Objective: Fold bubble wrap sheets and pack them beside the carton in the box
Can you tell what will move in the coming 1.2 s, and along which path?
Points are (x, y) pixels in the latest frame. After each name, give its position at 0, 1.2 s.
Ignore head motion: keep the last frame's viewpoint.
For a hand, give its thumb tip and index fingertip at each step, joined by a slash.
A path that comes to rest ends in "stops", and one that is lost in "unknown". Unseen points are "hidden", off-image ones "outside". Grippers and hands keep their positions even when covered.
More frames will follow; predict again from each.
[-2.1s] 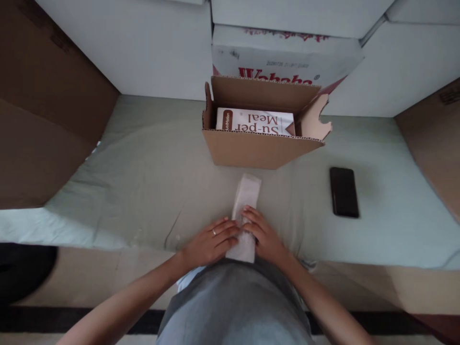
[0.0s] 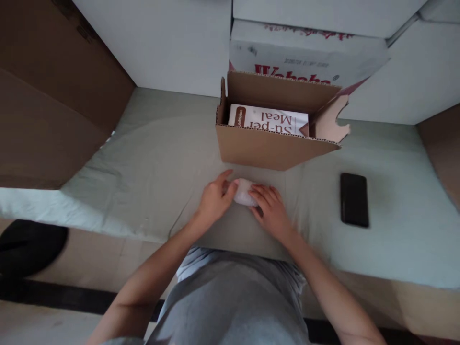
clear bubble wrap sheet: (245, 193) (413, 118)
left hand: (234, 182)/(232, 175) (303, 193)/(322, 157)
right hand: (252, 206)/(245, 193) (406, 134)/(425, 110)

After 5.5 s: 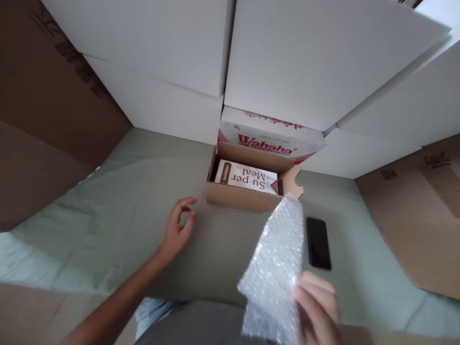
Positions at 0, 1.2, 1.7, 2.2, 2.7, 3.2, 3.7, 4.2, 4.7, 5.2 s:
clear bubble wrap sheet: hidden (229, 263) (228, 256) (229, 259) (231, 247) (232, 242) (232, 241) (231, 240) (232, 248) (231, 243)
left hand: (200, 211)/(199, 200) (201, 255)/(198, 239) (225, 266)/(233, 246) (201, 306)/(211, 288) (203, 272)/(208, 268) (204, 252)/(204, 235) (205, 249)/(206, 240) (202, 266)/(209, 247) (201, 250)/(202, 249) (203, 237)/(203, 222)

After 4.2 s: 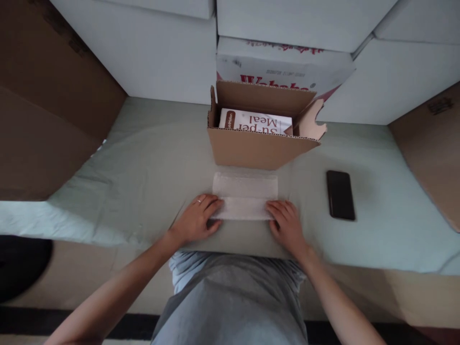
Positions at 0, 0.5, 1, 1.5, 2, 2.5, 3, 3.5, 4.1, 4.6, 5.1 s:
clear bubble wrap sheet: (245, 196) (248, 203) (246, 199) (242, 196) (244, 203) (244, 199) (244, 197) (244, 192) (250, 209) (246, 201) (247, 215)
left hand: (219, 221)/(224, 204) (216, 206)/(217, 206) (217, 196)/(215, 182) (241, 224)/(251, 209) (237, 230)/(246, 218) (242, 229)/(248, 217) (243, 222)/(243, 219) (241, 204)/(240, 213) (244, 217)/(243, 197) (233, 196)/(232, 195) (252, 223)/(250, 200)
right hand: (272, 219)/(264, 207) (278, 211)/(283, 195) (274, 201)/(274, 189) (268, 209)/(265, 205) (257, 240)/(250, 223) (252, 245)/(249, 222) (259, 224)/(253, 212) (254, 215)/(244, 203) (257, 215)/(253, 200) (253, 212)/(250, 197) (259, 226)/(257, 217)

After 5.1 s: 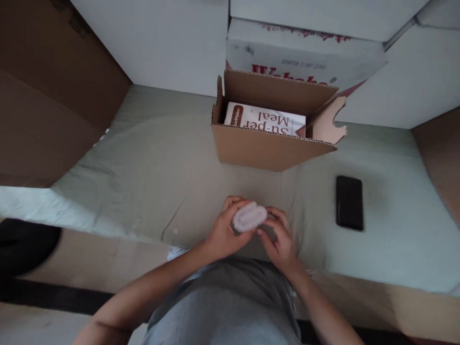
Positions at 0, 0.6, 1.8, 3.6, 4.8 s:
clear bubble wrap sheet: (249, 218) (376, 170) (309, 141) (287, 169) (307, 145)
open brown cardboard box: (271, 125) (271, 125) (271, 125) (243, 165) hidden
left hand: (253, 228)/(253, 203) (255, 217)/(279, 196) (295, 166)/(277, 140) (216, 185)/(217, 180) unknown
right hand: (260, 231)/(259, 221) (369, 176)/(377, 160) (318, 134)/(309, 143) (281, 195)/(279, 192) (315, 132)/(307, 135)

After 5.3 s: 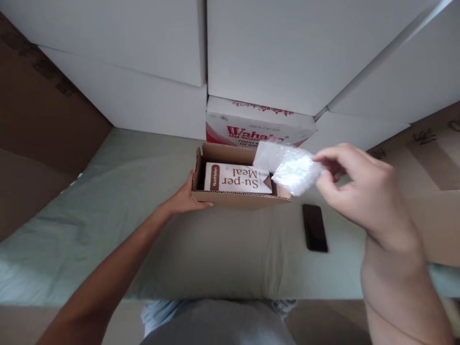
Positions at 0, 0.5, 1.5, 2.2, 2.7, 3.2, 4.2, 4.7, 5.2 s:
clear bubble wrap sheet: (289, 167) (294, 256) (233, 248) (233, 250) (232, 241) (231, 239) (234, 238) (233, 237) (222, 248)
right hand: (322, 172)/(307, 163) (293, 293)/(292, 288) (255, 272)/(245, 268) (256, 286)/(248, 278) (260, 266)/(260, 256) (256, 261)/(253, 252) (261, 243)/(268, 227) (259, 239)/(254, 230) (247, 282)/(246, 255)

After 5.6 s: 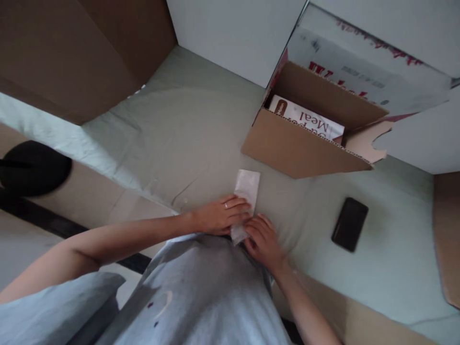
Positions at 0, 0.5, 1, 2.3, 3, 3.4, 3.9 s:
clear bubble wrap sheet: (244, 204) (247, 198) (247, 196) (249, 201) (254, 199) (254, 193) (262, 208)
left hand: (234, 227)/(248, 217) (240, 216)/(237, 220) (239, 217)/(240, 206) (234, 219)/(251, 205) (248, 201)/(252, 184) (251, 191)/(252, 175) (251, 213)/(260, 194)
right hand: (249, 235)/(241, 231) (250, 231)/(252, 222) (247, 221)/(242, 208) (246, 222)/(245, 205) (257, 214)/(264, 199) (255, 208)/(253, 192) (268, 213)/(270, 198)

